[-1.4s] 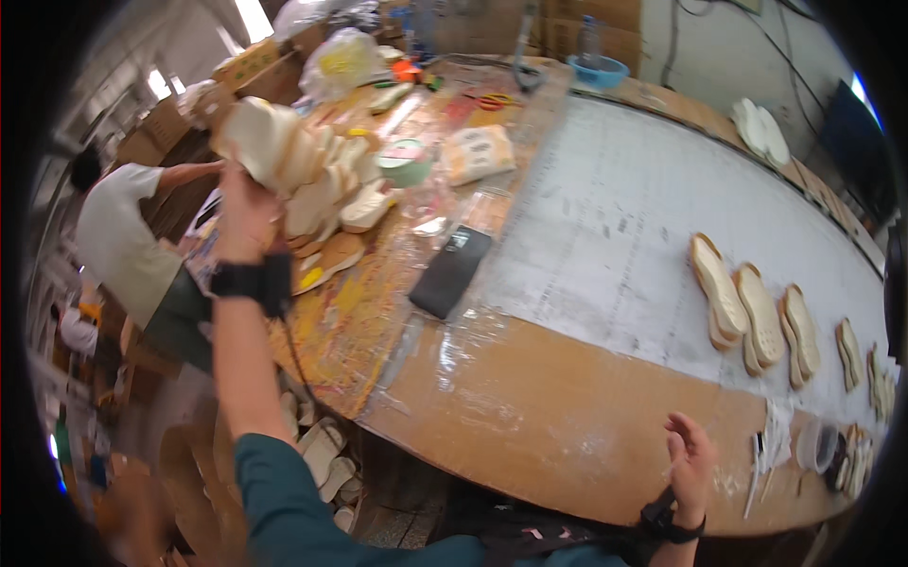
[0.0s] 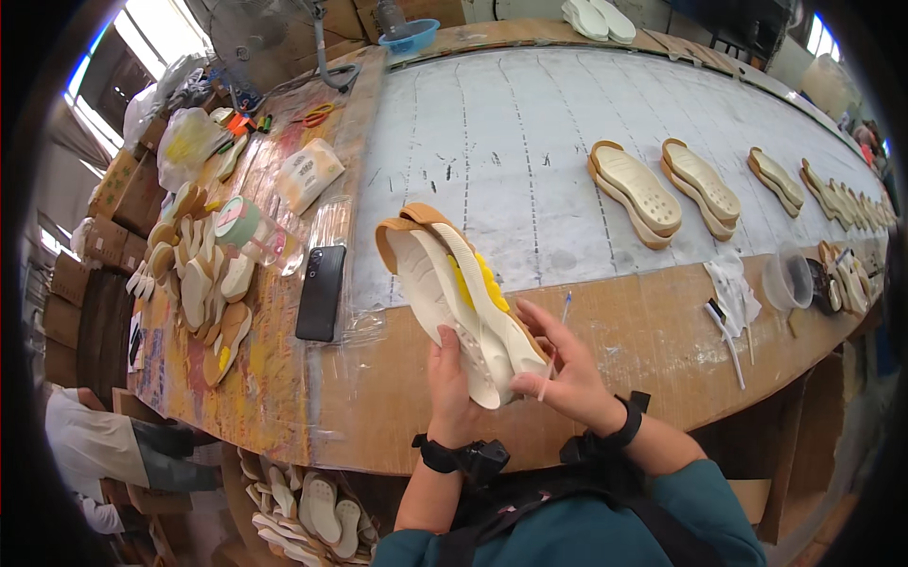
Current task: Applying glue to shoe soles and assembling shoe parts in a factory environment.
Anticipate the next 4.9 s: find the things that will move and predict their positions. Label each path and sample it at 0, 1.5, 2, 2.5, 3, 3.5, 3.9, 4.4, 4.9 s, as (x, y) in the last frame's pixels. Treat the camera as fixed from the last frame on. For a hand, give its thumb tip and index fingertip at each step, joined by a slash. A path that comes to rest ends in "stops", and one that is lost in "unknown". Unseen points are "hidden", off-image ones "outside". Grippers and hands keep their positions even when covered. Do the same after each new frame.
pair of cream and tan shoe soles: (461, 305) (573, 349) (545, 345) (516, 366) (524, 331) stops
pair of cream and tan shoe soles: (634, 191) (634, 191) (634, 191) (608, 193) (573, 211) (502, 311) (449, 380) (450, 408) (493, 402)
thin pen with blue tip: (555, 349) hidden hidden hidden hidden hidden (607, 428) (611, 458) (593, 427)
left hand: (446, 326)/(463, 302) (531, 410)/(522, 341) (482, 377)/(503, 337) (476, 415)/(473, 383) (483, 408)/(454, 359) (571, 430)/(493, 342) (459, 402)/(484, 352) (419, 382)/(462, 346) (417, 399)/(458, 351)
right hand: (510, 385)/(525, 301) (594, 350)/(574, 327) (575, 345)/(550, 331) (641, 201)/(652, 194) (614, 254)/(596, 247) (595, 362)/(568, 333) (562, 437)/(572, 402) (540, 502)/(577, 414) (532, 471)/(557, 354)

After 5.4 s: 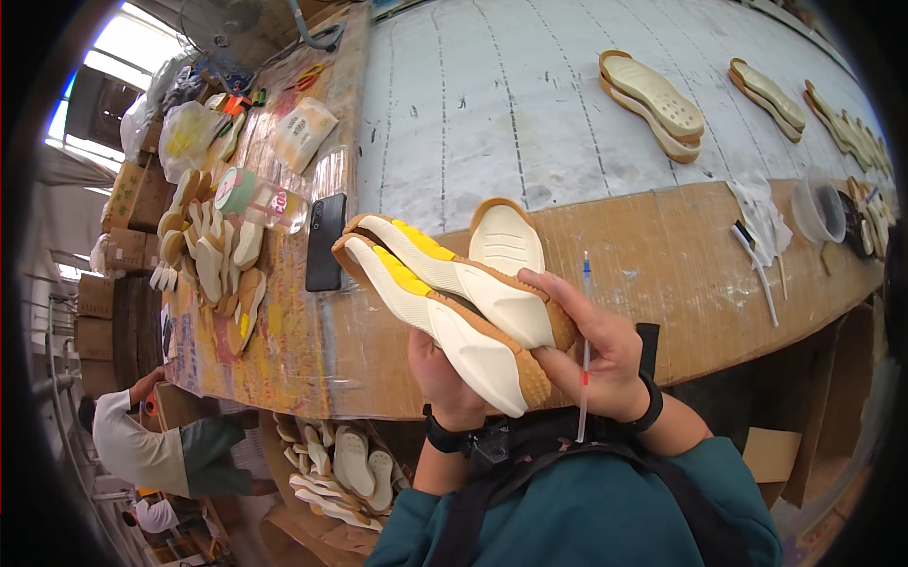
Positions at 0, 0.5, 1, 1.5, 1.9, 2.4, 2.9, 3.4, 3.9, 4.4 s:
pair of cream and tan shoe soles: (505, 244) (505, 244) (505, 244) (505, 244) (484, 318) (414, 341) (213, 352) (209, 334) stops
pair of cream and tan shoe soles: (451, 305) (445, 310) (563, 272) (543, 274) (513, 281) (374, 369) (188, 368) (186, 327) stops
pair of cream and tan shoe soles: (651, 105) (651, 105) (651, 105) (651, 105) (651, 105) (651, 105) (651, 105) (651, 105) (591, 96) (474, 145)
thin pen with blue tip: (585, 347) (600, 365) hidden hidden hidden (473, 383) (532, 331) hidden hidden hidden
left hand: (419, 314)/(452, 275) (418, 321)/(472, 279) (508, 326)/(513, 265) (467, 328)/(486, 281) (459, 290)/(481, 273) (387, 382)/(413, 351) (176, 392)/(185, 365) (208, 340)/(216, 337) (370, 299)/(365, 278) (507, 263)/(483, 208)
right hand: (538, 351)/(532, 276) (552, 417)/(539, 327) (601, 289)/(579, 259) (583, 281)/(559, 257) (563, 292)/(578, 246) (450, 405)/(417, 334) (493, 342)/(481, 311) (641, 147)/(637, 139) (617, 129)/(641, 112) (573, 209)/(545, 200)

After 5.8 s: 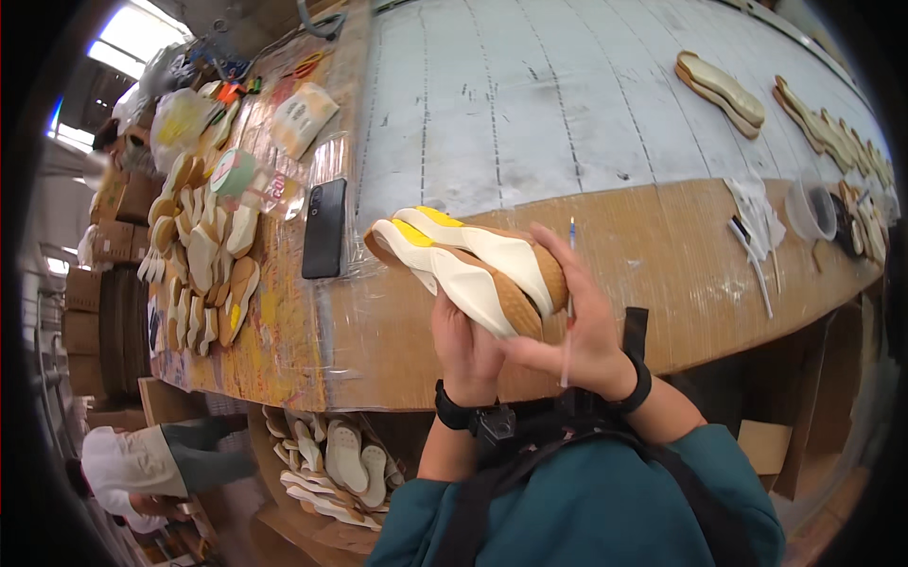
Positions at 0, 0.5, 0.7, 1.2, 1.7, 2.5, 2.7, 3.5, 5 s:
pair of cream and tan shoe soles: (468, 269) (453, 280) (432, 290) (459, 298) (474, 304) (485, 306) (479, 303) (542, 268) (539, 255)
pair of cream and tan shoe soles: (719, 94) (719, 94) (719, 94) (719, 94) (719, 94) (719, 94) (719, 94) (719, 94) (681, 88)
thin pen with blue tip: (569, 305) (593, 321) (600, 325) (591, 331) (600, 311) (602, 326) (590, 341) hidden hidden
left hand: (441, 274)/(469, 240) (428, 286)/(458, 247) (418, 302)/(446, 258) (449, 310)/(466, 266) (452, 322)/(483, 291) unknown
right hand: (503, 346)/(543, 226) (550, 332)/(553, 252) (561, 352)/(545, 285) (547, 353)/(534, 289) (548, 304)/(530, 275) (551, 328)/(543, 282) (541, 370)/(546, 279) (591, 284)/(564, 266) (722, 105)/(736, 124)

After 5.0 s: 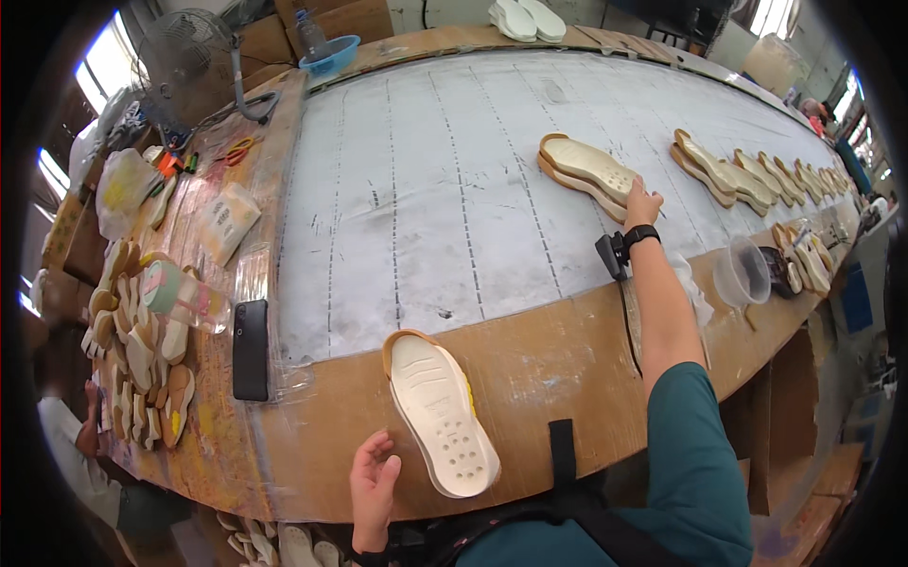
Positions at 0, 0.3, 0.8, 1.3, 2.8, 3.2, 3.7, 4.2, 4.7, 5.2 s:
pair of cream and tan shoe soles: (587, 173) (561, 181) (357, 434) (331, 465) outside (330, 547) (358, 553) outside (413, 541) (445, 483)
thin pen with blue tip: hidden hidden hidden hidden (533, 487) (528, 483) (526, 478) (533, 472) (520, 459) (536, 402)
left hand: (396, 462)/(384, 435) (396, 448)/(379, 418) (475, 444)/(393, 364) (469, 457)/(370, 382) (348, 459)/(386, 410) (355, 446)/(387, 420) (349, 452)/(393, 419) (354, 481)/(379, 436) (375, 503)/(336, 451) (416, 426)/(406, 399)
right hand: (634, 177)/(649, 192) (585, 195)/(581, 194) (525, 383)/(495, 361) (503, 418)/(469, 406) (492, 502)/(481, 466) (491, 498)/(472, 465) (489, 490)/(472, 456) (468, 487)/(459, 463) (474, 454)/(464, 434) (504, 398)/(500, 369)

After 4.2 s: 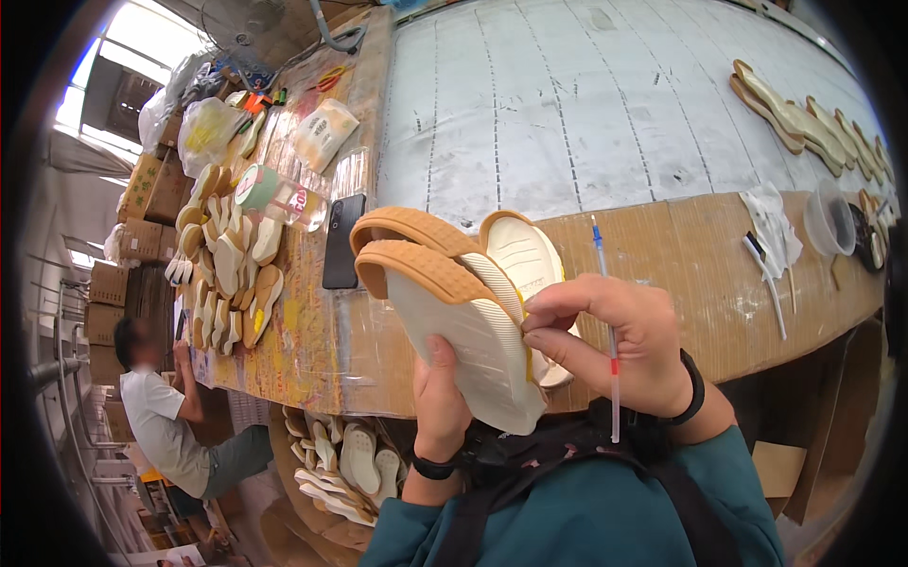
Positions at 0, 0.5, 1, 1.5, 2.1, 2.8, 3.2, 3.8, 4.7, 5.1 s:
pair of cream and tan shoe soles: (525, 262) (525, 262) (525, 262) (496, 339) (250, 322) (225, 332) stops
pair of cream and tan shoe soles: (454, 315) (448, 315) (516, 294) (447, 341) (223, 355) hidden hidden hidden hidden hidden
thin pen with blue tip: (610, 329) (599, 318) (622, 293) (538, 337) hidden hidden hidden hidden hidden (564, 205)
left hand: (428, 337)/(463, 304) (445, 359)/(416, 310) (500, 300)/(494, 279) (446, 361)/(463, 330) (216, 372)/(220, 355) (218, 309)/(218, 311) (257, 361)/(251, 367) (257, 351)/(247, 360) (263, 366)/(253, 372) (306, 378)/(293, 382)
right hand: (543, 340)/(537, 303) (553, 311)/(546, 273) (591, 283)/(590, 254) (501, 348)/(498, 291) (509, 332)/(499, 315) (525, 308)/(518, 296) (567, 270)/(568, 264) (487, 250)/(503, 242) (568, 234)/(563, 226) (573, 184)/(548, 195)

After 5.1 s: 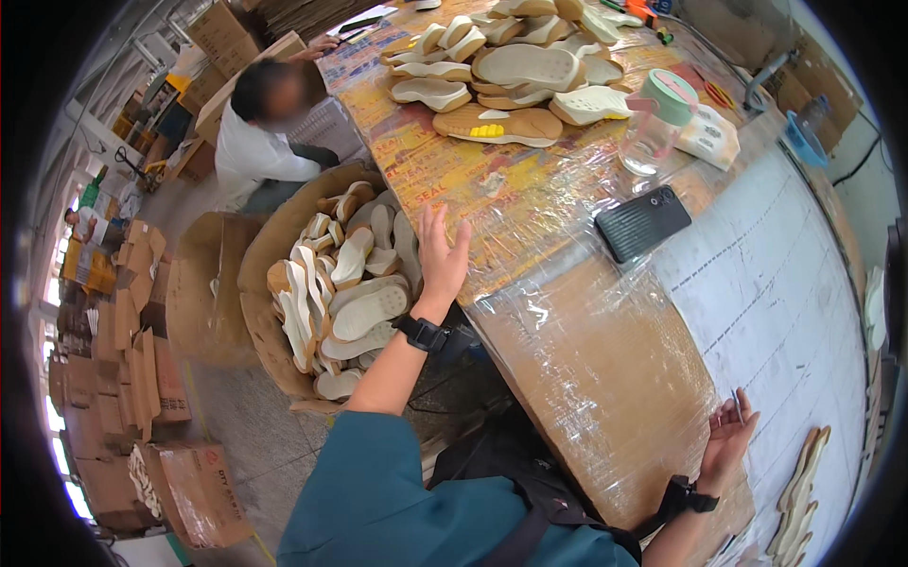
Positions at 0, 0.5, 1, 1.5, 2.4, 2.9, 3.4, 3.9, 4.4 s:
thin pen with blue tip: (738, 407) hidden hidden hidden (724, 435) (723, 430) (730, 439) (717, 447) (700, 459)
left hand: (466, 226)/(442, 206) (468, 233)/(450, 212) (468, 235)/(452, 213) (479, 235)/(451, 212) (682, 309)/(684, 308) (685, 335)/(686, 331) (703, 336)/(700, 321) (723, 377)/(725, 362) (728, 394)/(735, 389)
right hand: (756, 410)/(739, 389) (742, 413)/(731, 398) (735, 409)/(728, 398) (732, 410)/(728, 398) (727, 413)/(722, 400) (726, 413)/(721, 402) (735, 416)/(742, 402) (709, 433)/(731, 422) (702, 440)/(724, 425)

